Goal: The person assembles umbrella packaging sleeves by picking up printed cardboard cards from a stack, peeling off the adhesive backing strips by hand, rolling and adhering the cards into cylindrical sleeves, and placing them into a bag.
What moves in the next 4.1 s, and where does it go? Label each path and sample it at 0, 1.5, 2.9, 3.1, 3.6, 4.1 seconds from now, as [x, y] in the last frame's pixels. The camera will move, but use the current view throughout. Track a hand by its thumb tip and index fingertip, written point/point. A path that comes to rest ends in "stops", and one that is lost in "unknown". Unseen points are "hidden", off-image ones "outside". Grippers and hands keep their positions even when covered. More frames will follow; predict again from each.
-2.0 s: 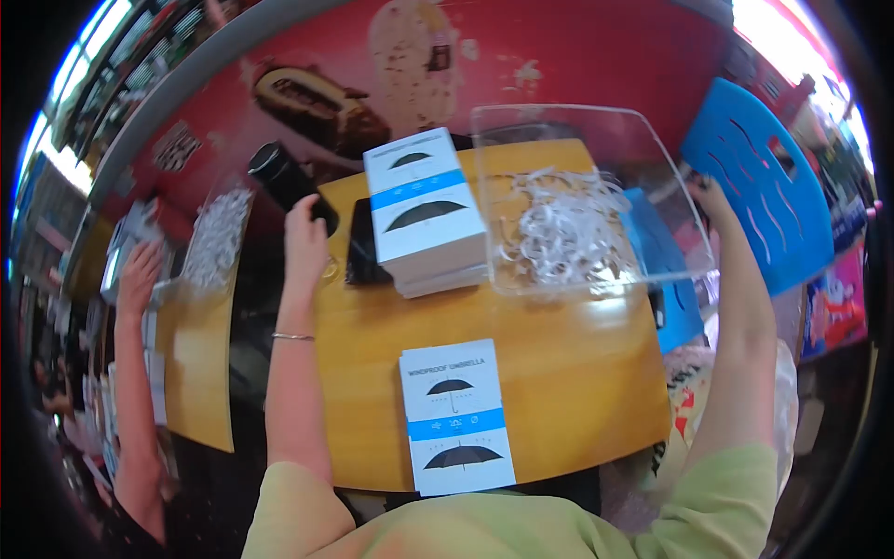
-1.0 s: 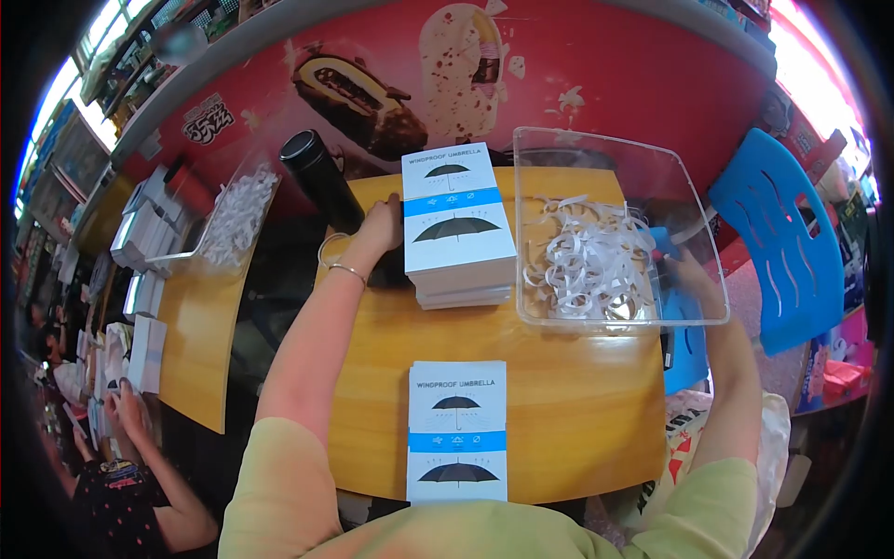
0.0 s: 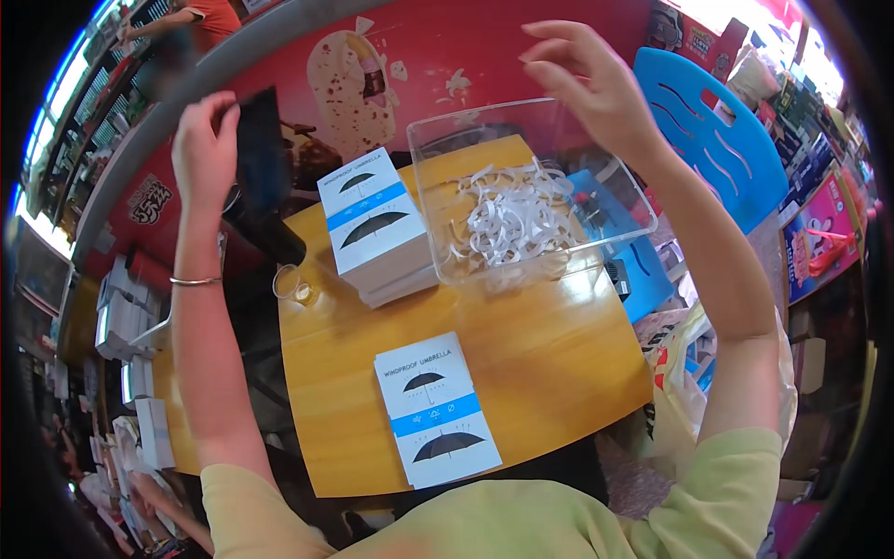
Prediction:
left hand: [238, 110]/[233, 98] [313, 385]/[308, 368] unknown
right hand: [545, 56]/[535, 34] [623, 193]/[628, 196] [507, 280]/[483, 263] [487, 374]/[479, 369] [531, 383]/[531, 376] [526, 385]/[529, 377]

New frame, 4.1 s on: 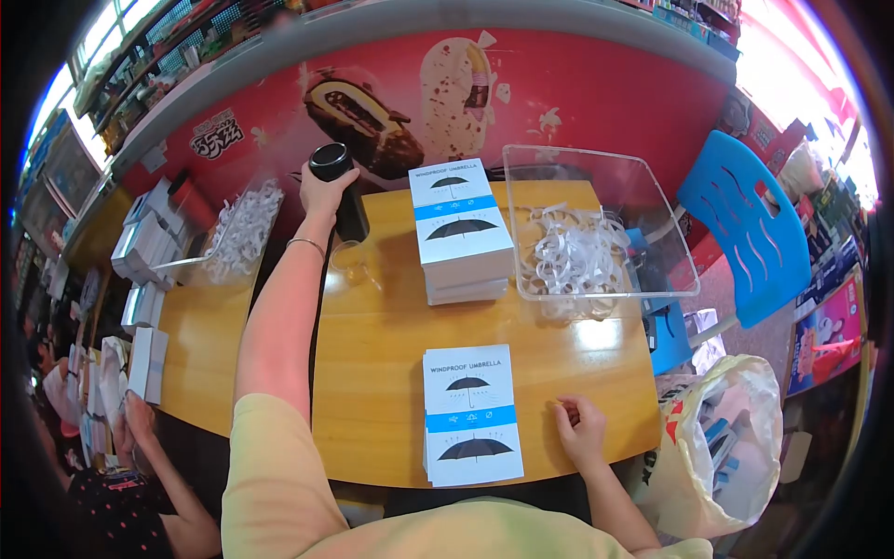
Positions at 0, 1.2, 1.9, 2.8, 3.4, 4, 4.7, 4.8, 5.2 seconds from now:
black thermos bottle: [341, 193] [365, 204] stops

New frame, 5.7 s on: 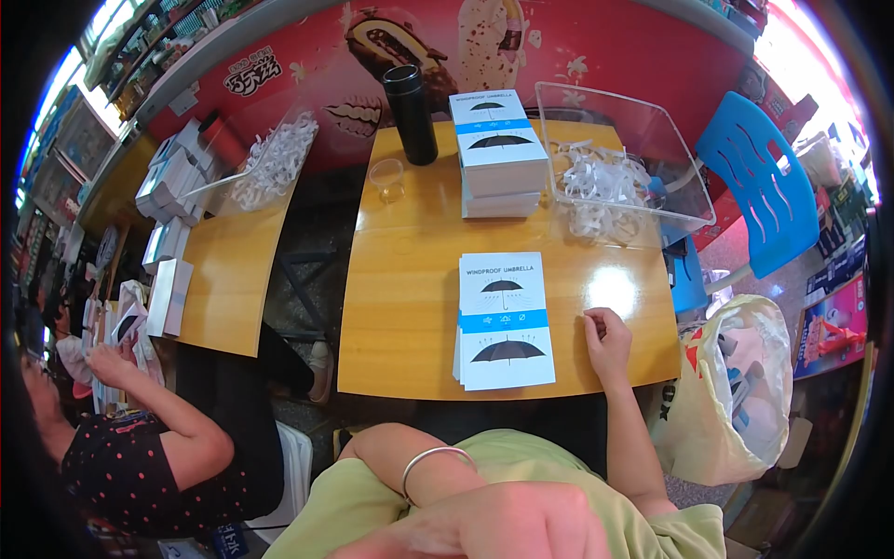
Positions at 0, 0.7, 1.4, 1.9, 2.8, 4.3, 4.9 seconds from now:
left hand: outside [260, 533]/outside outside [555, 326]/[549, 296] [574, 375]/[588, 343] unknown

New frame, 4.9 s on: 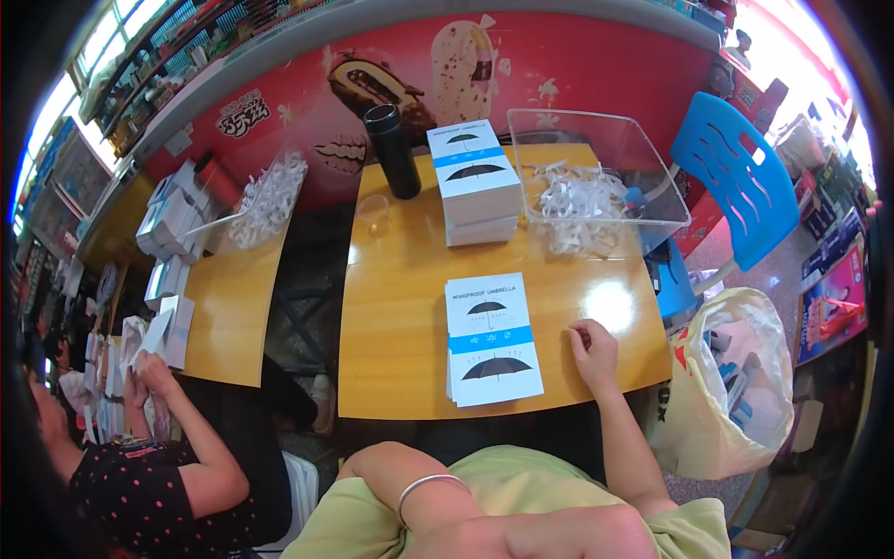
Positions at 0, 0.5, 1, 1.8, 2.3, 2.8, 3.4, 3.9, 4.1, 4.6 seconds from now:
left hand: outside outside outside [525, 347]/[521, 351] [529, 359]/[525, 334] [473, 378]/[474, 381] outside [315, 519]/outside [321, 529]/outside outside
right hand: [576, 331]/[578, 328] [576, 331]/[578, 328] [576, 331]/[578, 328] [576, 333]/[577, 332] [573, 333]/[575, 329] [575, 332]/[576, 328] [496, 398]/[495, 383] [491, 409]/[488, 389] stops

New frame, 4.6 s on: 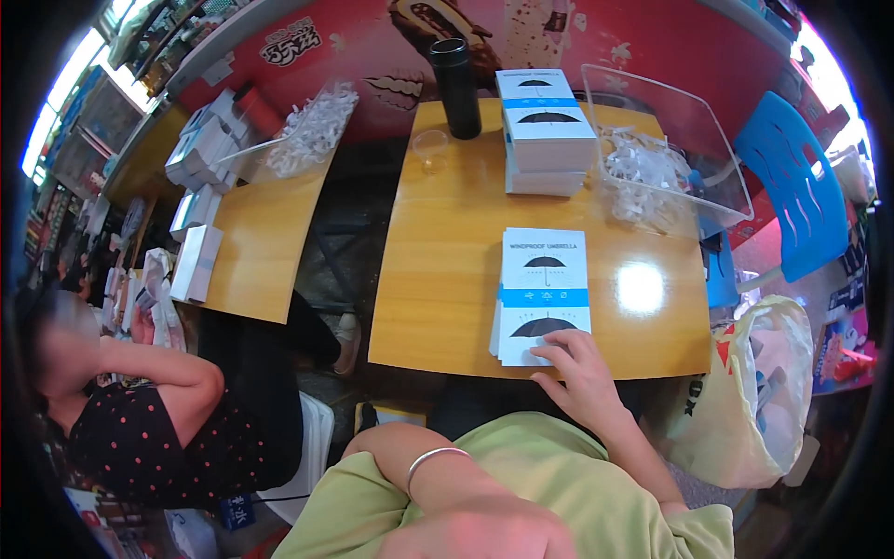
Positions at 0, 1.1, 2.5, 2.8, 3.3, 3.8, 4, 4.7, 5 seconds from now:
left hand: outside outside outside outside outside outside outside [472, 551]/outside [480, 554]/outside

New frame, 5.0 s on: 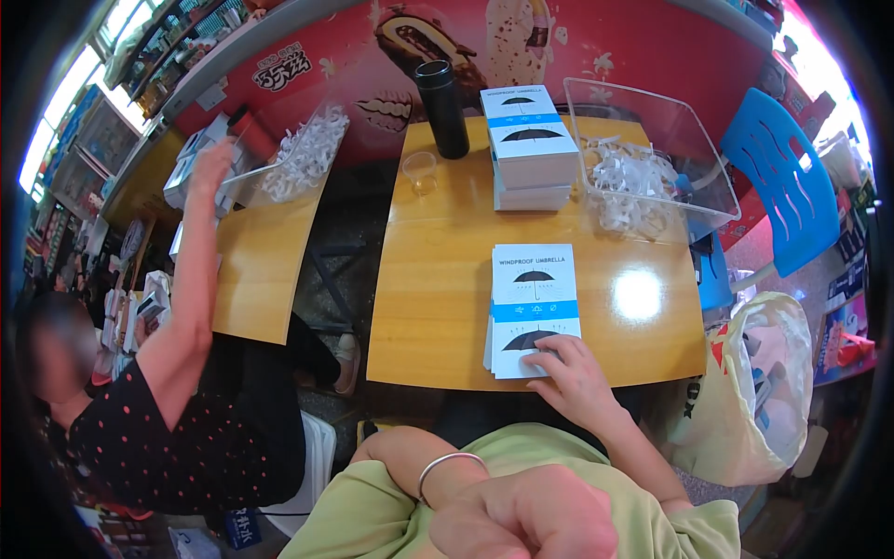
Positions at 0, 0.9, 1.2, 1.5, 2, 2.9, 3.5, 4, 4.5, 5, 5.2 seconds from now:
left hand: [439, 530]/outside [534, 331]/[559, 355] [539, 324]/[528, 302] [542, 330]/[529, 306] [557, 349]/[551, 338] [397, 557]/outside [438, 548]/outside [429, 532]/outside [448, 530]/outside [445, 527]/outside [455, 519]/outside

